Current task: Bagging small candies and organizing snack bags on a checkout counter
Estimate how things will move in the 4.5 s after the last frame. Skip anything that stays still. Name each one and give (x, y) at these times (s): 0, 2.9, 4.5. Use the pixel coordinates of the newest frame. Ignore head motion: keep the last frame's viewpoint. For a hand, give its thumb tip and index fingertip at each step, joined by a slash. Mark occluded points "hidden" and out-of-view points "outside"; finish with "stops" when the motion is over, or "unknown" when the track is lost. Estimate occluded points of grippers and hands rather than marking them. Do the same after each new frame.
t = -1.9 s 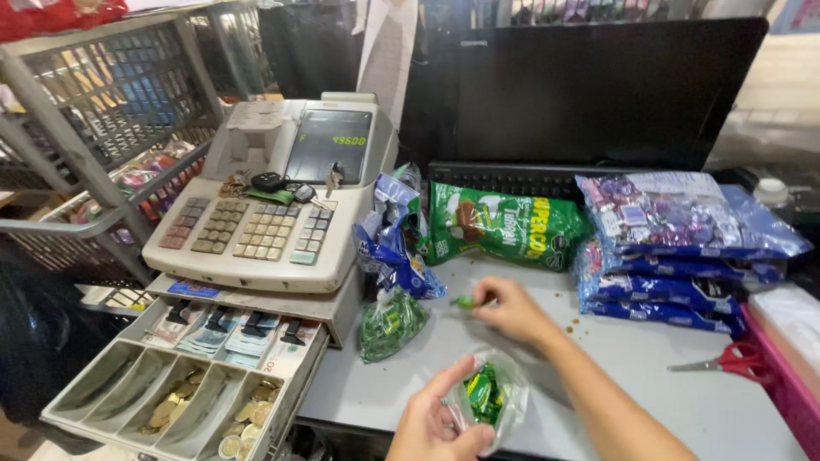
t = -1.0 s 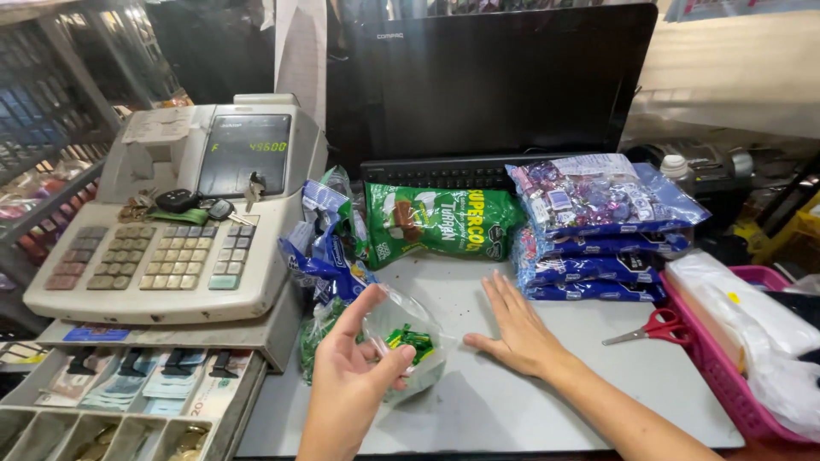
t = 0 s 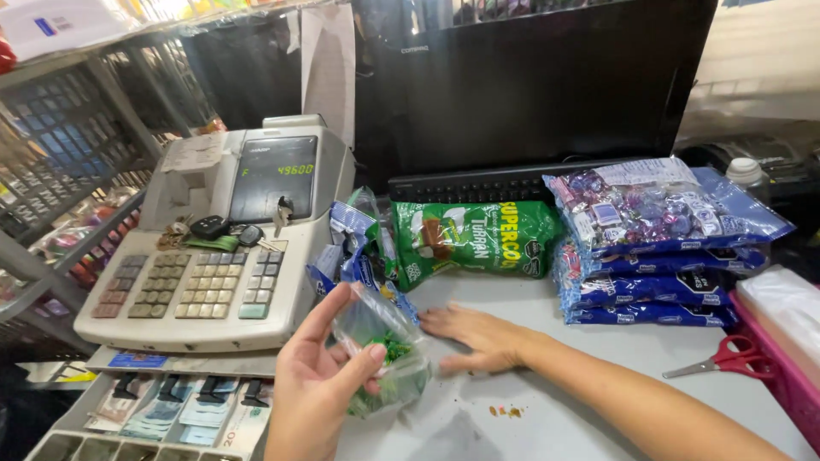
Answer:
open clear bag of green candies: (382, 355) (425, 316) (425, 316)
brown candy crumbs: (505, 411) outside hidden
left hand: (380, 350)/(345, 288) outside outside
right hand: (440, 367)/(421, 324) outside/(495, 440) outside

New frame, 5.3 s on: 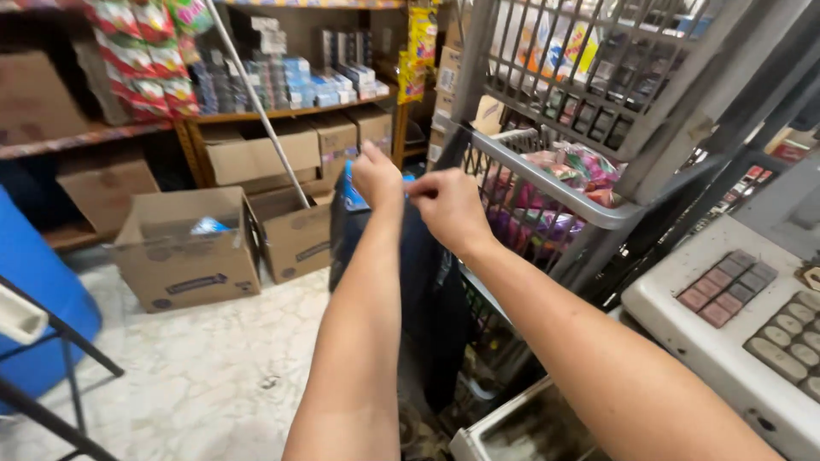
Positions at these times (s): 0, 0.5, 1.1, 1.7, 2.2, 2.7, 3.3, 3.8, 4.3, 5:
black plastic trash bag: (423, 288) (427, 283) (418, 290) (443, 295) (472, 301) stops
left hand: (363, 143)/(377, 154) (432, 201)/(424, 195) (382, 158)/(366, 160) unknown
right hand: (414, 195)/(404, 191) (423, 172)/(410, 161) (409, 194)/(412, 186) outside unknown

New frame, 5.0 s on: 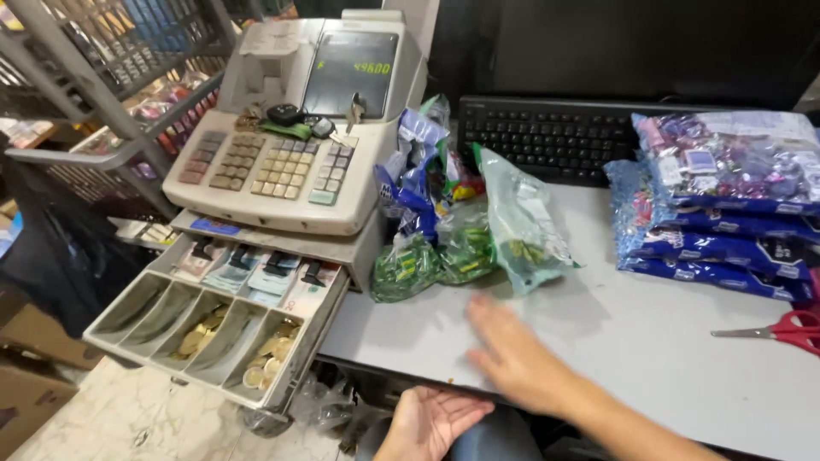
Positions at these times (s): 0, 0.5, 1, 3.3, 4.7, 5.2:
green Supercoco candy bag: (523, 224) (523, 224) (523, 224) (523, 224) (581, 129) (554, 132)
right hand: (468, 356)/(470, 309) (463, 423)/(435, 428) outside (479, 398)/(467, 381) (539, 162)/(557, 136) (544, 126)/(599, 84)

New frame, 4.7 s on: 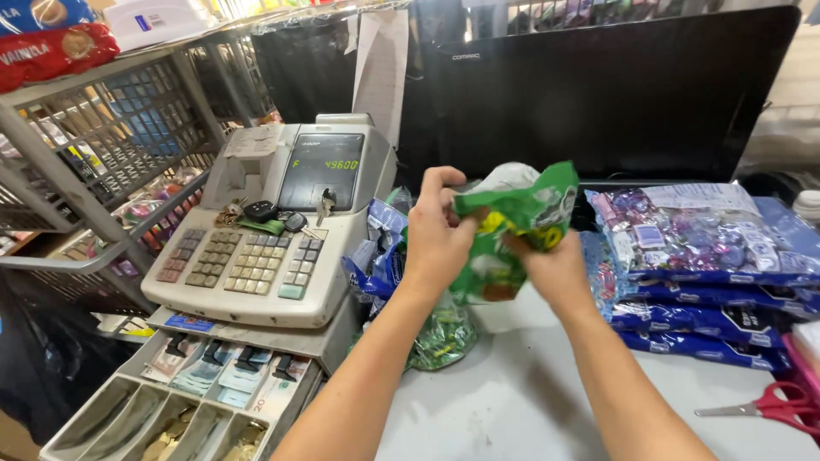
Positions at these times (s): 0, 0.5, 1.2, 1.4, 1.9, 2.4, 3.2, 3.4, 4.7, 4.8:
open clear bag of green candies: (445, 333) (447, 324) (450, 325) (435, 334) (422, 334) (415, 323) (405, 305) stops
knotted clear bag of green candies: (374, 356) (374, 356) (374, 356) (374, 356) (350, 373) (369, 353) stops
green Supercoco candy bag: (510, 233) (502, 221) (473, 257) stops
opened blue candy bag: (381, 254) (381, 254) (381, 254) (384, 255) (399, 217) (459, 163) (441, 204) (406, 221) (396, 229) (396, 229)
green Anisadas candy bag: (417, 228) (417, 228) (417, 228) (417, 228) (411, 235) (406, 241) (315, 186) (303, 249) (475, 295) (542, 339)
bunch of orange wrapped candies: hidden hidden hidden hidden hidden hidden (343, 273) (341, 331) (533, 389) (605, 428)
left hand: (481, 212)/(461, 183) (438, 277)/(439, 275) (444, 336)/(443, 316) (456, 357)/(454, 325) (447, 371)/(430, 320) (445, 285)/(401, 278) (296, 135)/(306, 170) (264, 194)/(272, 232) (444, 279)/(449, 271) (499, 326)/(500, 322)
right hand: (498, 245)/(512, 221) (505, 207)/(549, 169) (440, 270)/(434, 261) (373, 307)/(397, 280) (396, 208)/(396, 211) (468, 136)/(473, 139) (439, 177)/(443, 179) (405, 216)/(413, 207) (593, 339)/(529, 322) (624, 372)/(565, 345)

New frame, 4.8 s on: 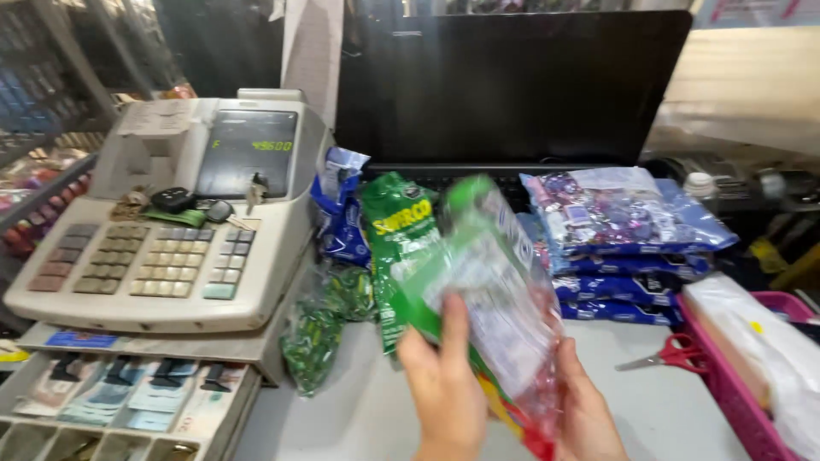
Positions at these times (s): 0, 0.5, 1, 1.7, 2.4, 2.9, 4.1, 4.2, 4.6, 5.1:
green Supercoco candy bag: (400, 243) (400, 243) (400, 243) (397, 270) (413, 229) (422, 260) stops
green Anisadas candy bag: (487, 314) (537, 320) (529, 290) (588, 275) (546, 218) (430, 211) (439, 236) stops
bunch of orange wrapped candies: (538, 391) (573, 335) (477, 361) (493, 353) (493, 353) (493, 353) (506, 350) (509, 342) (509, 349) (509, 349)
left hand: (449, 304)/(447, 301) (427, 324)/(427, 307) (442, 361)/(450, 331) (395, 311)/(363, 300) (389, 273)/(386, 273) (454, 267)/(452, 276) (500, 301)/(503, 283) (517, 325)/(514, 307) (768, 460)/(768, 457) outside
right hand: (561, 336)/(508, 318) (585, 321)/(583, 284) (560, 284)/(569, 249) (645, 285)/(649, 240) (613, 235)/(627, 229) (479, 251)/(464, 243) (492, 364)/(493, 321) (520, 391)/(511, 363) outside outside

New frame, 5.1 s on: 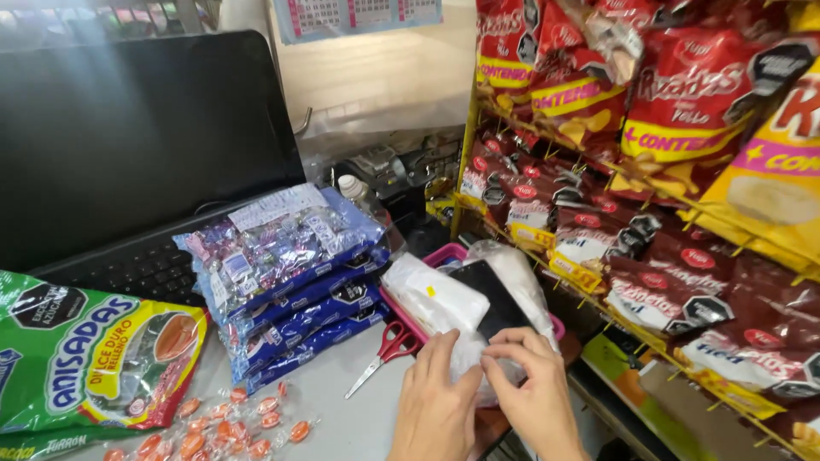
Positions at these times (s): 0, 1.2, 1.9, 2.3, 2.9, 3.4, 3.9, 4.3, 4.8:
empty clear plastic bag: (477, 361) hidden outside outside outside outside (178, 453) outside outside
left hand: (475, 391)/(481, 368) (497, 409)/(473, 373) outside outside outside outside (122, 450)/(160, 415) (141, 459)/(143, 399) (214, 399)/(215, 375)

